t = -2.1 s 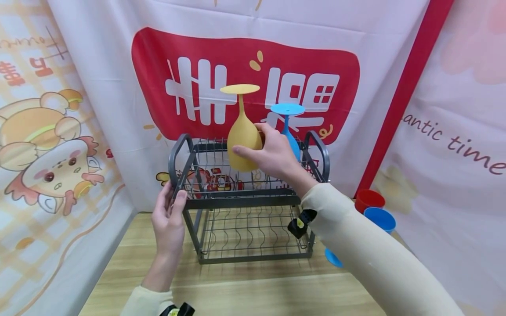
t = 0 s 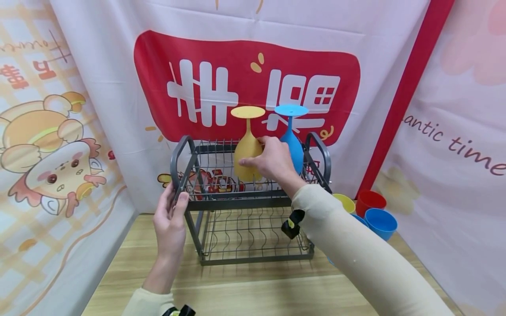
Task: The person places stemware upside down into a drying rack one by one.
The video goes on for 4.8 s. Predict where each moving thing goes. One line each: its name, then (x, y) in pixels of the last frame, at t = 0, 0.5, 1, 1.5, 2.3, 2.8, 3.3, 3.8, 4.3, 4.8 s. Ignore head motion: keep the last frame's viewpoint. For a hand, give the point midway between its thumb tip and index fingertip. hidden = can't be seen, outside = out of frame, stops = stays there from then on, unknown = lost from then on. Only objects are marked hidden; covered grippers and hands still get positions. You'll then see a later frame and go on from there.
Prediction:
left hand: (177, 185) (176, 185) (177, 185) (177, 185) (177, 186) (173, 190) (181, 206) (239, 224) (269, 224) (282, 225)
right hand: (244, 150) (246, 148) (262, 140) (297, 151) (353, 182) (365, 193) (375, 206) (374, 221) (372, 228) (372, 233)

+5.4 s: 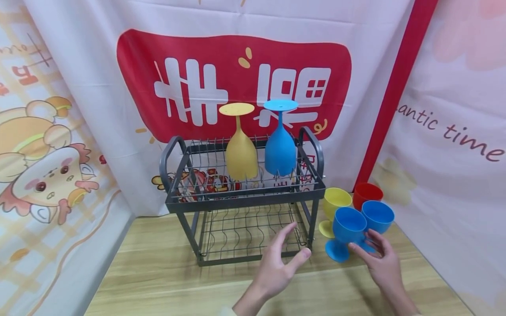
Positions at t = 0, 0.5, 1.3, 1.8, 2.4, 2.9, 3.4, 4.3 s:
blue plastic goblet: (347, 232) (347, 232) (345, 231) (345, 231) (348, 231) (344, 231) (326, 234) (299, 242)
left hand: (298, 233) (310, 238) (323, 240) (322, 239) (306, 230) (293, 224) (288, 227) (285, 235)
right hand: (358, 233) (350, 232) (345, 228) (345, 228) (348, 228) (341, 229) (323, 236) (296, 245)

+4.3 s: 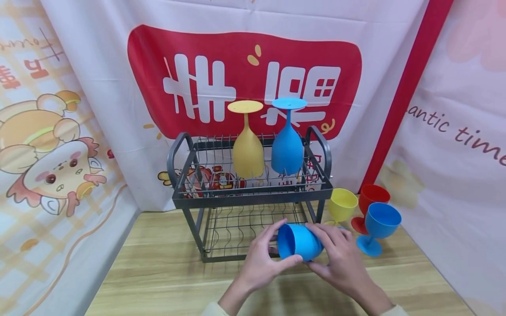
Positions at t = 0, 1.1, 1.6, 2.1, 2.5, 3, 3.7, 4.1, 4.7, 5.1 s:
blue plastic goblet: (305, 242) (309, 237) (310, 237) (309, 242) (308, 246) (308, 248) (317, 246) stops
left hand: (290, 234) (282, 231) (276, 230) (277, 237) (278, 242) (278, 243) (238, 226) (178, 209) (175, 184) (178, 184)
right hand: (301, 245) (313, 245) (317, 241) (310, 237) (306, 240) (304, 242) (311, 242) stops

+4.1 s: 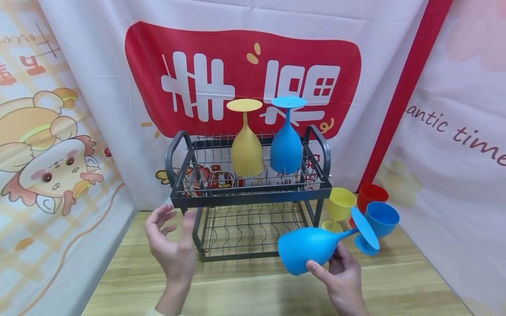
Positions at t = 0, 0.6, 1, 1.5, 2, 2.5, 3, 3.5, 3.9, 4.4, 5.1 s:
blue plastic goblet: (315, 247) (318, 244) (319, 244) (319, 233) (308, 196) (289, 174) (263, 152) (230, 140) (215, 138) (207, 137) (204, 133)
left hand: (176, 208) (173, 183) stops
right hand: (312, 241) (313, 240) (313, 240) (313, 228) (302, 194) (286, 173) (259, 151) (228, 139) (214, 138) (205, 137) (202, 134)

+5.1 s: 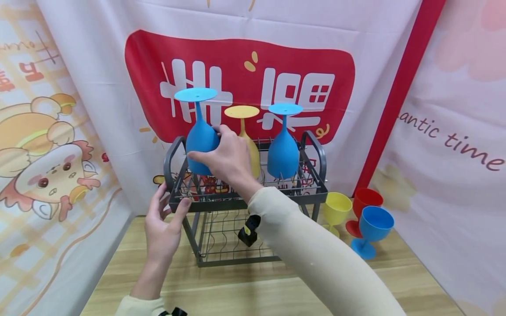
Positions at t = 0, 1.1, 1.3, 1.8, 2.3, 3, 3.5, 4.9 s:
blue plastic goblet: (202, 139) (201, 153) (201, 153) stops
left hand: (173, 188) (173, 187) (173, 188) (173, 188) (173, 188) (173, 188) (173, 188) (203, 199)
right hand: (200, 139) (201, 154) (201, 154) (202, 152) (203, 151) (206, 140) (247, 153) (375, 200)

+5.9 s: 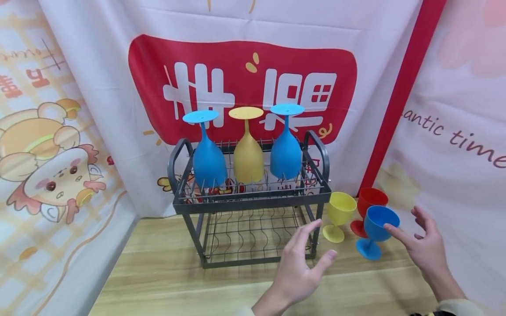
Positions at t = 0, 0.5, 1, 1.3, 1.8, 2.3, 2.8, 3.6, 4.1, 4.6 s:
blue plastic goblet: (379, 229) (379, 229) (378, 227) (377, 226) (376, 226) (379, 227) (379, 225) (364, 226) (336, 239) (310, 256)
left hand: (324, 233) (342, 237) (350, 245) (349, 244) (349, 243) (345, 241) (339, 237) (305, 230) (284, 234) (278, 249)
right hand: (398, 213) (386, 222) (378, 224) (376, 222) (374, 223) (379, 225) (379, 222) (360, 227) (334, 243) (306, 260)

